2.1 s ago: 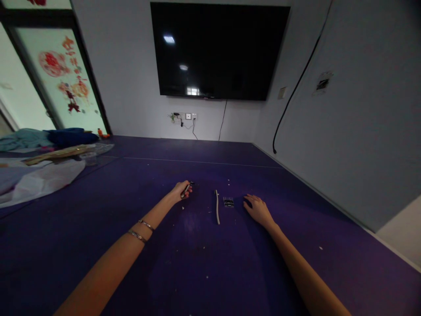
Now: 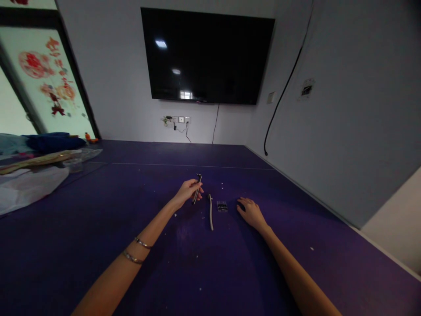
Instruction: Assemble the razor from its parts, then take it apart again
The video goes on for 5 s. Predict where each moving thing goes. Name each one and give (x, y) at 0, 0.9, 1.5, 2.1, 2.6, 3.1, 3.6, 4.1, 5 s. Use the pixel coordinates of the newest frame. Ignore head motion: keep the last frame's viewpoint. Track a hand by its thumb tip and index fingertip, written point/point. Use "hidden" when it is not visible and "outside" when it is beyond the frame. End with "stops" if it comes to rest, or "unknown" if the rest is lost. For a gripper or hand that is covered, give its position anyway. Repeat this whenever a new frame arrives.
black and silver razor handle: (197, 190) (199, 193) (202, 194) (206, 194) (208, 195) (208, 196) (208, 196) (208, 197) hidden
white toothbrush: (211, 212) (211, 211) (219, 202) (234, 186) (232, 187) (226, 193) (226, 192) (229, 189) (224, 193)
left hand: (202, 184)/(202, 185) (206, 190)/(203, 190) (209, 192)/(204, 190) (212, 197)/(210, 195) (213, 198)/(215, 199) stops
right hand: (239, 206)/(237, 200) (208, 214)/(213, 220) (221, 204)/(222, 212) (240, 189)/(233, 186) (235, 189)/(230, 187) (232, 192)/(227, 189) stops

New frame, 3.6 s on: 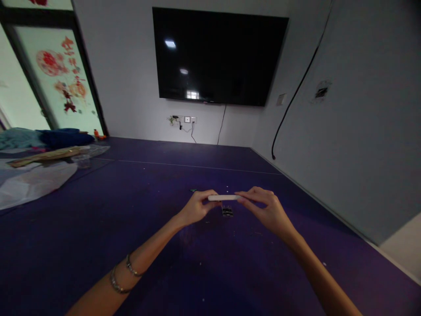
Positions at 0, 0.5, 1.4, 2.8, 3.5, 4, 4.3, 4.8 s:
black and silver razor handle: (213, 201) (213, 201) hidden (210, 198) (212, 198) (212, 199) (211, 200) (206, 190)
white toothbrush: (233, 197) (236, 194) (231, 199) (237, 197) (243, 195) (239, 198) (246, 190) (228, 196)
left hand: (221, 203)/(222, 205) (220, 203)/(221, 204) (219, 202)/(219, 203) (219, 202)/(219, 203) (219, 201)/(219, 203) (220, 203)/(220, 203) (219, 198)/(219, 197) (206, 186)/(212, 190)
right hand: (240, 199)/(235, 194) (242, 198)/(237, 193) (239, 200)/(234, 194) (243, 199)/(237, 194) (246, 198)/(240, 193) (245, 200)/(239, 194) (249, 193)/(244, 189) (230, 199)/(225, 199)

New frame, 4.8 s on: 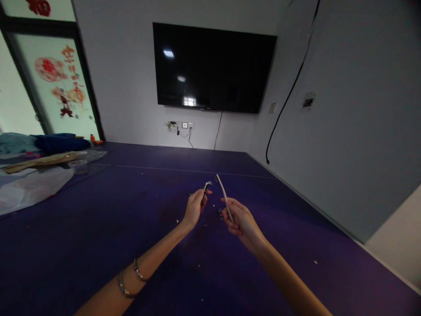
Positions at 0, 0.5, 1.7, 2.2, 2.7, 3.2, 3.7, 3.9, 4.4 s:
black and silver razor handle: (205, 193) (206, 195) (207, 198) (209, 199) (210, 201) (210, 200) (211, 200) (210, 199) (206, 197)
white toothbrush: (226, 198) (226, 205) (228, 211) (225, 212) (223, 219) (226, 218) (226, 213) (220, 220) (222, 211)
left hand: (205, 189)/(211, 194) (207, 194)/(210, 199) (209, 197)/(212, 204) (211, 199)/(214, 206) (212, 200)/(215, 206) (213, 200)/(216, 205) (213, 200)/(216, 204) (212, 200)/(215, 203) (208, 196)/(212, 200)
right hand: (227, 201)/(222, 201) (225, 215)/(220, 214) (227, 221)/(222, 219) (225, 221)/(220, 221) (224, 225)/(219, 225) (225, 225)/(220, 225) (223, 223)/(219, 225) (221, 225)/(216, 227) (219, 220)/(215, 221)

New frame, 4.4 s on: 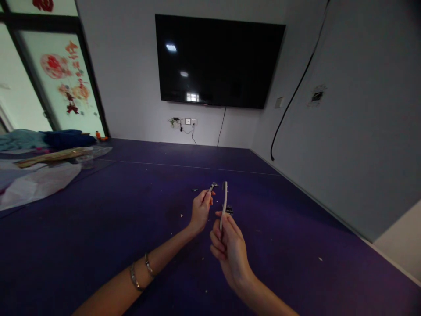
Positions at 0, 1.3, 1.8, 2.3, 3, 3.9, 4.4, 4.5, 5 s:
black and silver razor handle: (209, 192) (214, 202) (216, 207) (214, 204) (211, 200) (213, 201) (212, 200) (212, 200) (207, 197)
white toothbrush: (225, 206) (236, 197) (236, 200) (233, 201) (219, 199) (219, 210) (219, 215) (222, 208) (231, 186)
left hand: (211, 192)/(215, 196) (214, 196)/(219, 206) (219, 202)/(216, 209) (218, 200)/(215, 208) (211, 192)/(213, 204) (214, 194)/(214, 206) (212, 194)/(214, 205) (212, 194)/(215, 204) (207, 193)/(210, 198)
right hand: (223, 216)/(218, 217) (237, 193)/(242, 208) (235, 195)/(237, 210) (234, 196)/(235, 209) (220, 205)/(218, 217) (220, 217)/(219, 231) (220, 216)/(218, 230) (220, 214)/(218, 227) (228, 194)/(222, 197)

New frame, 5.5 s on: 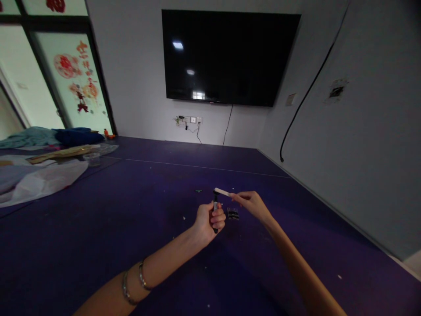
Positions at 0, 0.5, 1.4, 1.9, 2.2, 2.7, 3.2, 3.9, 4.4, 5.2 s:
black and silver razor handle: (215, 209) (217, 212) (218, 211) (222, 209) (219, 202) (219, 199) (220, 203) (221, 204) (220, 201) (209, 186)
white toothbrush: (231, 195) (233, 197) (239, 197) (247, 191) (251, 188) (243, 191) (240, 201) (246, 203) (246, 198) (240, 217)
left hand: (216, 204)/(218, 206) (217, 208)/(220, 211) (219, 206)/(221, 211) (220, 202)/(226, 209) (227, 201)/(220, 207) (226, 200)/(225, 198) (226, 204)/(226, 202) (228, 206)/(228, 204) (227, 203)/(226, 201) (216, 186)/(215, 183)
right hand: (233, 193)/(233, 202) (234, 196)/(235, 205) (239, 195)/(240, 204) (248, 190)/(248, 199) (254, 189)/(248, 186) (250, 193)/(239, 186) (249, 203)/(236, 197) (255, 204)/(241, 199) (255, 203)/(241, 195) (236, 206)/(238, 213)

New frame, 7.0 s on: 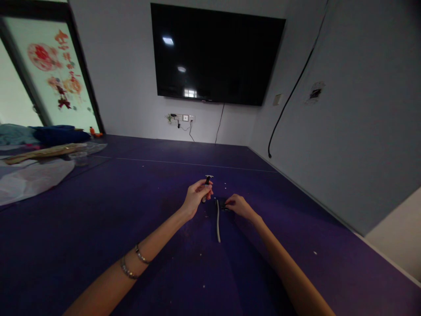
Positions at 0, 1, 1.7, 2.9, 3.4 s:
black and silver razor handle: (207, 187) (208, 189) (203, 193) (216, 195) (215, 195)
dark razor cartridge: (222, 202) (221, 198) (218, 194) (216, 184) (216, 183)
left hand: (212, 186)/(212, 184) (213, 188)/(213, 187) (205, 190)/(208, 190) (219, 201)/(217, 197) (219, 200)/(217, 196)
right hand: (227, 206)/(224, 205) (225, 200)/(224, 199) (222, 195)/(220, 192) (223, 185)/(223, 183) (223, 186)/(222, 183)

